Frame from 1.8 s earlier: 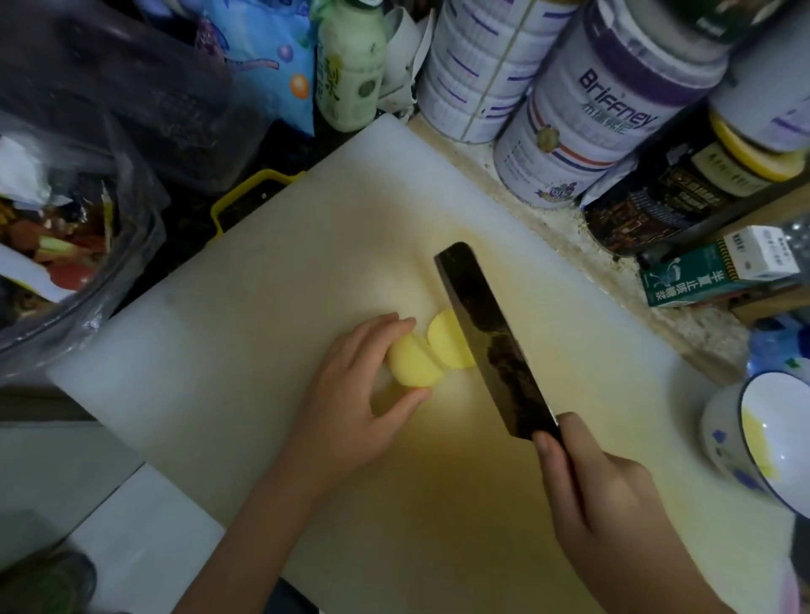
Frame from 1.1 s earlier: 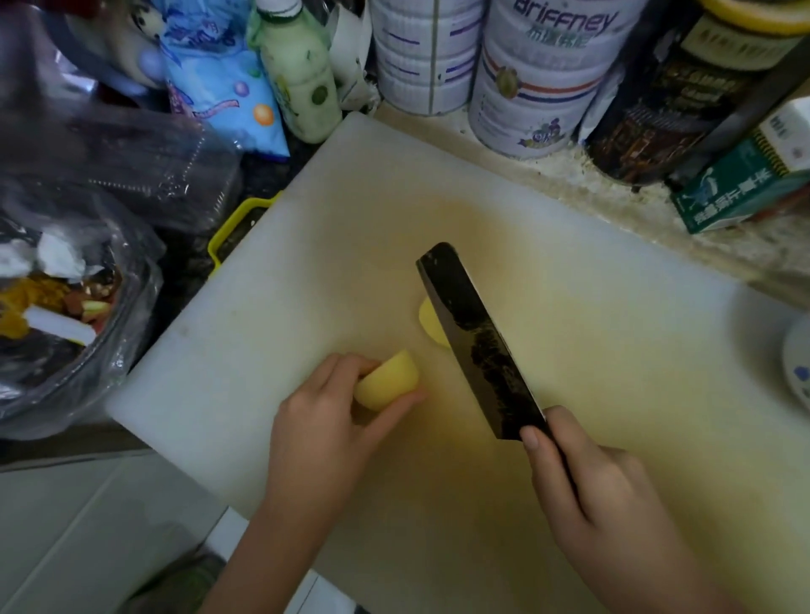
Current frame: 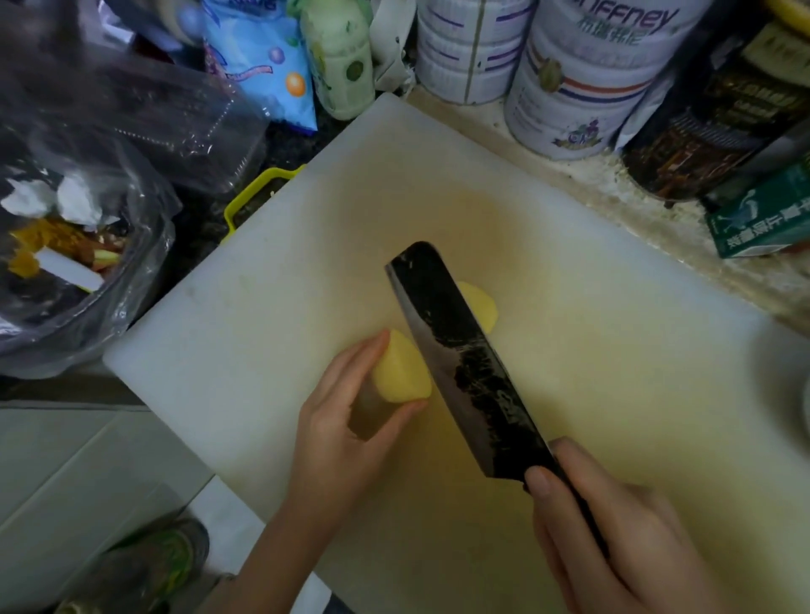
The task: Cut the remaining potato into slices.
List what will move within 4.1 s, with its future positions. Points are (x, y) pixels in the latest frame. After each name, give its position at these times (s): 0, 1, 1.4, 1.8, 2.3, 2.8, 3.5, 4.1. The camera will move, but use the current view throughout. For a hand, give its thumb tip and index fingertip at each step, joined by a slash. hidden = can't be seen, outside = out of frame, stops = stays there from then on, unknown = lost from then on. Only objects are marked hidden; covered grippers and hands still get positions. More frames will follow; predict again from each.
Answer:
black kitchen knife: (478, 382) (443, 386) (448, 381) (499, 375) (459, 395) (442, 391) (426, 341) (434, 379)
peeled potato chunk: (400, 370) (421, 365) (431, 360) (438, 360) (408, 380) stops
left hand: (422, 401)/(390, 329) (445, 391)/(417, 342) (446, 388)/(415, 353) (463, 383)/(421, 313) (423, 415)/(399, 349) (416, 404)/(392, 346) stops
right hand: (559, 501)/(527, 487) (468, 462)/(483, 472) (476, 464)/(500, 486) (524, 475)/(536, 491) (499, 489)/(506, 497) (470, 463)/(492, 479) (447, 406)/(460, 414) (461, 491)/(476, 495)

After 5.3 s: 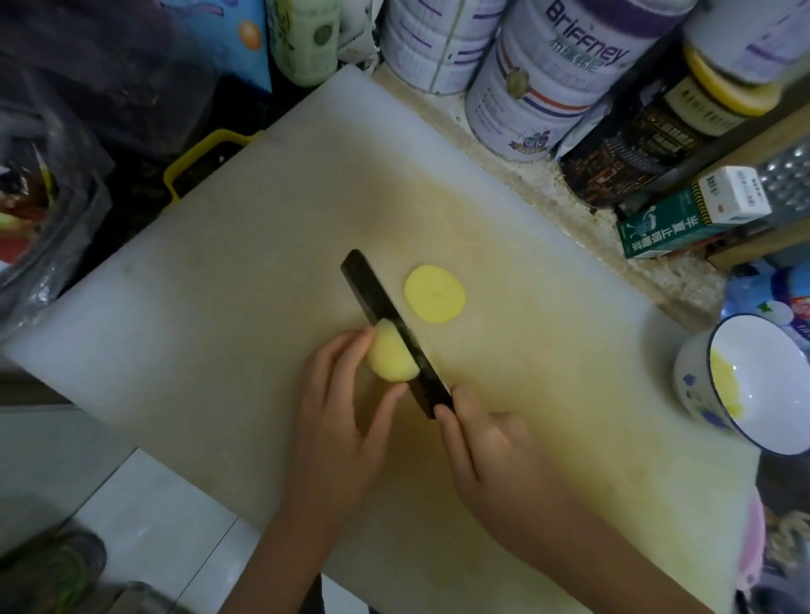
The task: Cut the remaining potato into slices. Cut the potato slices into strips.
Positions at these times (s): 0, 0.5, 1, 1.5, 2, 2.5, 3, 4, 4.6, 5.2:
black kitchen knife: (410, 351) (424, 354) (414, 371) (407, 370) (397, 347) (389, 367) (458, 450) (600, 365) (584, 336) (576, 330)
peeled potato chunk: (391, 353) (401, 352) (376, 365) (369, 362) (317, 370) (263, 321) stops
potato slices: (434, 294) (434, 294) (434, 294) (434, 294) (434, 294) (434, 294) (434, 294) (416, 310) (424, 291) (422, 293)
left hand: (395, 377)/(372, 324) (407, 381)/(396, 330) (397, 402)/(394, 342) (389, 394)/(390, 335) (340, 403)/(333, 343) (287, 359)/(251, 280) (370, 354)/(413, 330) (431, 315)/(437, 317) (441, 276)/(404, 267) (453, 317)/(444, 257)
right hand: (428, 413)/(440, 420) (440, 408)/(449, 423) (430, 418)/(439, 430) (418, 405)/(433, 430) (421, 384)/(430, 409) (421, 452)/(445, 454) (497, 531)/(517, 528) (611, 419)/(637, 435) (599, 392)/(614, 403) (596, 383)/(605, 398)

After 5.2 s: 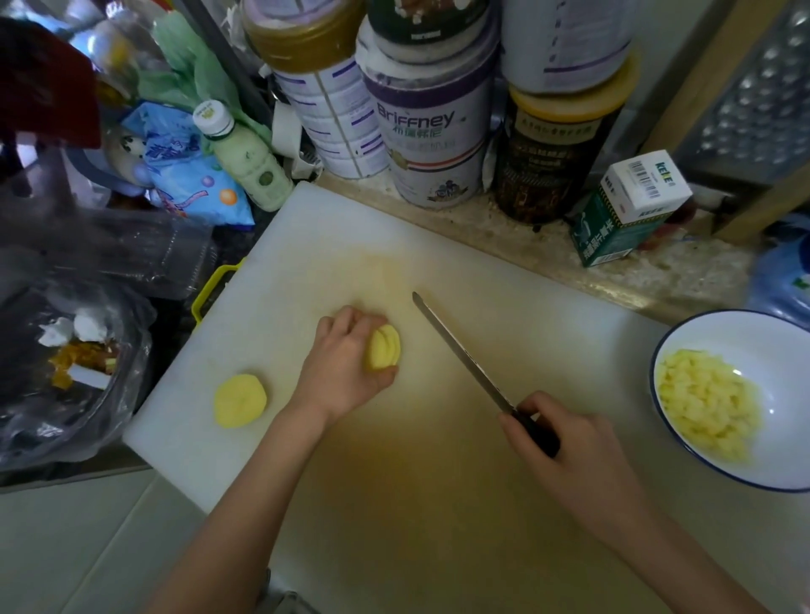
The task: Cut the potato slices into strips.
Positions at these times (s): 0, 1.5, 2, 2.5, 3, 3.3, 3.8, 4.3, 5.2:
black kitchen knife: (478, 370) (441, 442) (415, 455) (411, 431) (412, 468) (422, 467) (415, 460) (404, 461) (398, 465)
potato slices: (382, 347) (408, 409) (395, 422) (408, 423) (402, 428) (390, 428) (393, 423) (393, 425) (398, 428)
left hand: (396, 368)/(383, 316) (399, 447)/(399, 408) (379, 455)/(387, 403) (407, 460)/(384, 407) (388, 459)/(398, 387) (387, 475)/(386, 383) (381, 461)/(388, 407) (379, 460)/(389, 409) (385, 451)/(389, 412)
right hand: (499, 421)/(518, 434) (455, 498)/(472, 528) (419, 519)/(435, 543) (415, 483)/(439, 514) (414, 541)/(424, 565) (427, 534)/(436, 551) (411, 532)/(429, 541) (394, 530)/(405, 538) (381, 532)/(388, 541)

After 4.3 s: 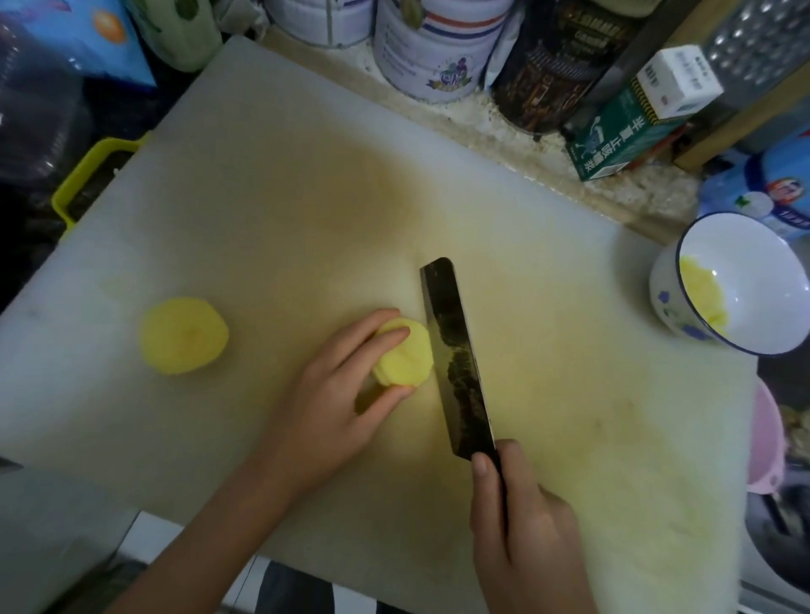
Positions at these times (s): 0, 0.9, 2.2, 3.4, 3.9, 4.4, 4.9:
black kitchen knife: (462, 377) (448, 385) (438, 364) (433, 353) (432, 353) (421, 356) (415, 331)
left hand: (409, 388)/(407, 330) (407, 380)/(404, 335) (392, 374)/(393, 349) (381, 381)/(384, 338) (374, 377)/(384, 337) stops
right hand: (478, 454)/(470, 465) (455, 461)/(451, 474) (438, 441)/(435, 452) (439, 432)/(435, 457) (436, 425)/(435, 455) (417, 437)/(426, 445) (419, 390)/(415, 407)

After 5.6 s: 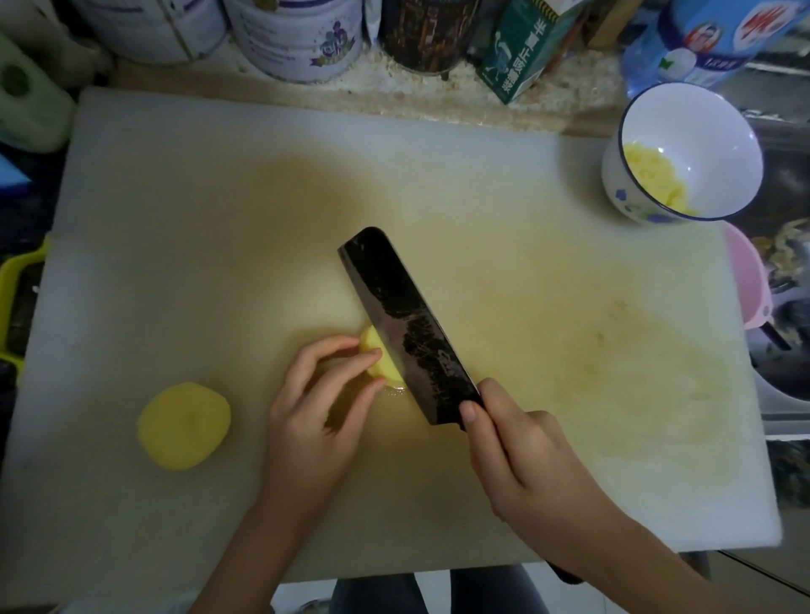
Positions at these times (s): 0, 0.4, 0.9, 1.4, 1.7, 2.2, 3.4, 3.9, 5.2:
black kitchen knife: (420, 346) (416, 346) (405, 348) (424, 335) (421, 347) (416, 354) (412, 355) (409, 365) (462, 357)
left hand: (376, 379)/(373, 350) (377, 380)/(375, 350) (374, 378)/(375, 350) (375, 377)/(377, 353) (373, 376)/(369, 348) (374, 376)/(373, 351) (374, 375)/(371, 353) (376, 374)/(372, 358) (386, 402)/(368, 378)
right hand: (455, 412)/(464, 436) (445, 413)/(451, 428) (438, 417)/(440, 428) (456, 411)/(454, 426) (458, 408)/(459, 430) (451, 417)/(459, 433) (444, 423)/(449, 432) (436, 434)/(446, 440) (497, 423)/(506, 446)

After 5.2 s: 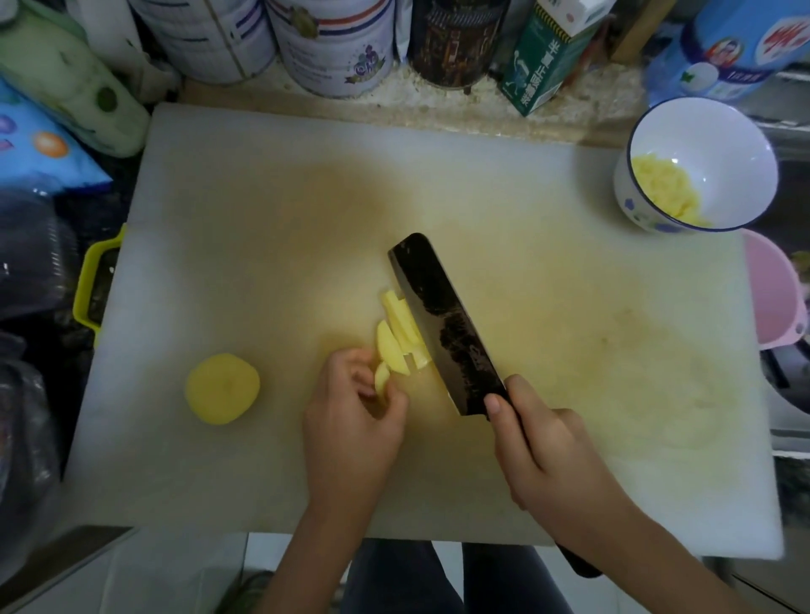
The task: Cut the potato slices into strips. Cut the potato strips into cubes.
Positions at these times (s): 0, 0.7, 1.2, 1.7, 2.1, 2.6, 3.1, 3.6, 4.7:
black kitchen knife: (458, 344) (411, 341) (393, 340) (433, 323) (482, 336) (513, 314) (540, 291) (501, 287) (457, 300)
potato slices: (400, 337) (398, 336) (409, 329) (394, 334) (406, 327) (416, 315) (407, 305) (425, 319) (415, 331)
left hand: (393, 384)/(378, 361) (381, 354)/(374, 343) (376, 347)/(369, 356) (380, 350)/(364, 332) (395, 359)/(371, 325) (444, 321)/(372, 284) (430, 313)/(406, 299) (440, 314)/(388, 287) (440, 339)/(365, 322)
right hand: (484, 403)/(493, 426) (432, 402)/(440, 423) (413, 397)/(418, 411) (453, 382)/(451, 397) (502, 384)/(505, 412) (544, 355)/(549, 374) (567, 325)/(595, 351) (535, 319)/(545, 343) (509, 314)/(521, 319)

